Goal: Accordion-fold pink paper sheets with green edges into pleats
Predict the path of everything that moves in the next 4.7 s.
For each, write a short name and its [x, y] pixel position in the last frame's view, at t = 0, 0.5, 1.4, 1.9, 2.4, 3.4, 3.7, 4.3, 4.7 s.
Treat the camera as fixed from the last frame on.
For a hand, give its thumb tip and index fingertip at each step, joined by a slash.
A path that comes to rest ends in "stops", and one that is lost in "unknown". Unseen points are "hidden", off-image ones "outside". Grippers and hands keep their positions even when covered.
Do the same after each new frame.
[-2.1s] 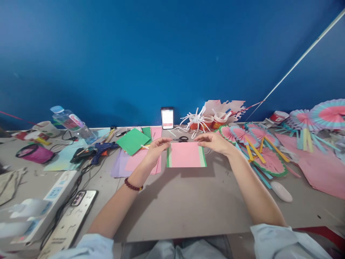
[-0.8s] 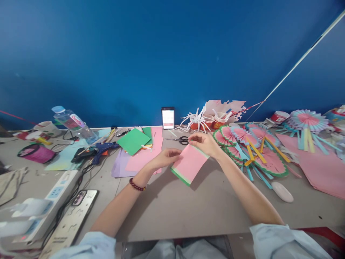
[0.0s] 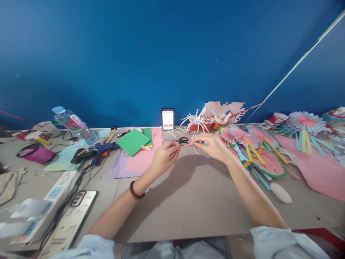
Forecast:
pink paper sheet with green edges: [187, 146] [187, 150] [187, 154] [186, 156] [186, 156] [187, 162] [187, 162] [189, 178] [190, 181]
left hand: [179, 150]/[183, 147] [185, 154]/[187, 151] [184, 157]/[187, 155] [186, 160]/[189, 153] [185, 158]/[188, 153] [184, 156]/[185, 155] [183, 155]/[185, 155] [187, 159]/[189, 156] [186, 159]/[188, 156]
right hand: [194, 145]/[190, 144] [191, 148]/[188, 146] [192, 151]/[188, 153] [192, 151]/[192, 156] [191, 153]/[191, 155] [192, 155]/[190, 157] [191, 155]/[189, 159] [189, 160]/[190, 160] [187, 158]/[188, 156]

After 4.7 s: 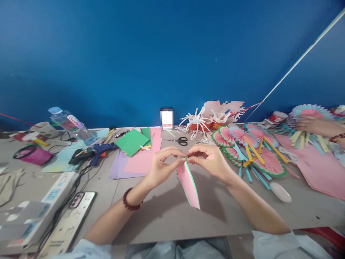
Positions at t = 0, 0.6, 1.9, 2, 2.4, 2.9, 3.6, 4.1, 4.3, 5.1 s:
pink paper sheet with green edges: [188, 183] [186, 181] [187, 178] [187, 175] [186, 173] [188, 174] [179, 170] [183, 167] [182, 167] [179, 169]
left hand: [185, 160]/[186, 157] [184, 159]/[185, 157] [186, 160]/[186, 154] [185, 160]/[186, 154] [184, 157]/[184, 155] [183, 156]/[182, 155] [179, 152]/[182, 154] [181, 155]/[183, 152] [180, 154]/[184, 157] [178, 150]/[185, 148]
right hand: [186, 159]/[187, 157] [185, 159]/[188, 159] [188, 154]/[188, 158] [187, 154]/[187, 158] [188, 151]/[188, 153] [185, 154]/[187, 154] [184, 154]/[181, 156] [189, 152]/[183, 156] [187, 154]/[182, 158] [189, 150]/[188, 150]

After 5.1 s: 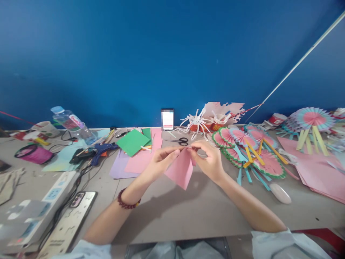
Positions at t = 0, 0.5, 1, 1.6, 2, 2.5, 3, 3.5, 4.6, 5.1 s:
pink paper sheet with green edges: [181, 168] [181, 163] [193, 173] [189, 177] [190, 179] [189, 180] [184, 171] [184, 166] [181, 162] [182, 159]
left hand: [180, 150]/[187, 148] [174, 153]/[192, 149] [184, 165]/[194, 148] [187, 157]/[185, 156] [186, 157]/[186, 156] [188, 159]/[183, 160] [185, 158]/[184, 159] [183, 159]/[187, 159] [183, 154]/[185, 154] [184, 155]/[184, 153]
right hand: [190, 150]/[189, 150] [196, 148]/[194, 148] [195, 148]/[193, 147] [189, 154]/[189, 154] [189, 153]/[191, 154] [188, 155]/[188, 157] [189, 158]/[185, 154] [189, 157]/[186, 158] [192, 149]/[191, 149] [190, 150]/[188, 153]

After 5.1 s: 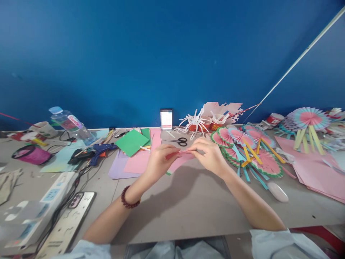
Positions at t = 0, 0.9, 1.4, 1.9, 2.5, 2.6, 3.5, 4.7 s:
pink paper sheet with green edges: [181, 159] [182, 159] [180, 167] [182, 161] [183, 158] [181, 160] [185, 166] [183, 164]
left hand: [182, 155]/[182, 153] [182, 156]/[182, 157] [178, 156]/[179, 160] [177, 155]/[179, 162] [177, 156]/[173, 167] [178, 156]/[176, 165] [176, 159]/[181, 158] [173, 153]/[173, 156]

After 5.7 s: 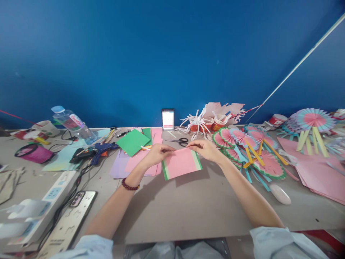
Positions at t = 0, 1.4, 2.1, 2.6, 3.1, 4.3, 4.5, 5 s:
right hand: [190, 147]/[187, 149] [187, 150]/[187, 152] [186, 152]/[186, 155] [182, 154]/[182, 156] [185, 151]/[185, 151] [190, 147]/[186, 147] stops

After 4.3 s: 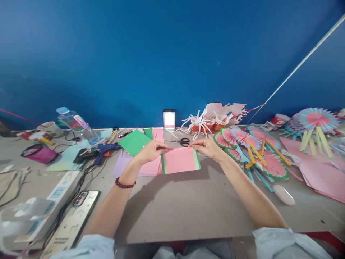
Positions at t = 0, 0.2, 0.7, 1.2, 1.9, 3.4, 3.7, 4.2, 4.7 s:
pink paper sheet with green edges: [181, 160] [182, 161] [182, 163] [181, 164] [180, 161] [177, 141] [180, 137] [185, 149] [185, 150]
left hand: [171, 151]/[173, 151] [171, 153]/[174, 151] [174, 152]/[176, 153] [174, 153]/[178, 155] [177, 154]/[180, 155] [186, 152]/[184, 149] [184, 151]/[182, 149] [176, 146]/[180, 144] [172, 143]/[172, 140]
right hand: [191, 146]/[188, 146] [191, 146]/[188, 147] [190, 147]/[187, 147] [185, 152]/[185, 150] [183, 152]/[184, 152] [184, 155]/[181, 142] [185, 156]/[176, 147] [198, 136]/[197, 130] [198, 138]/[197, 136]

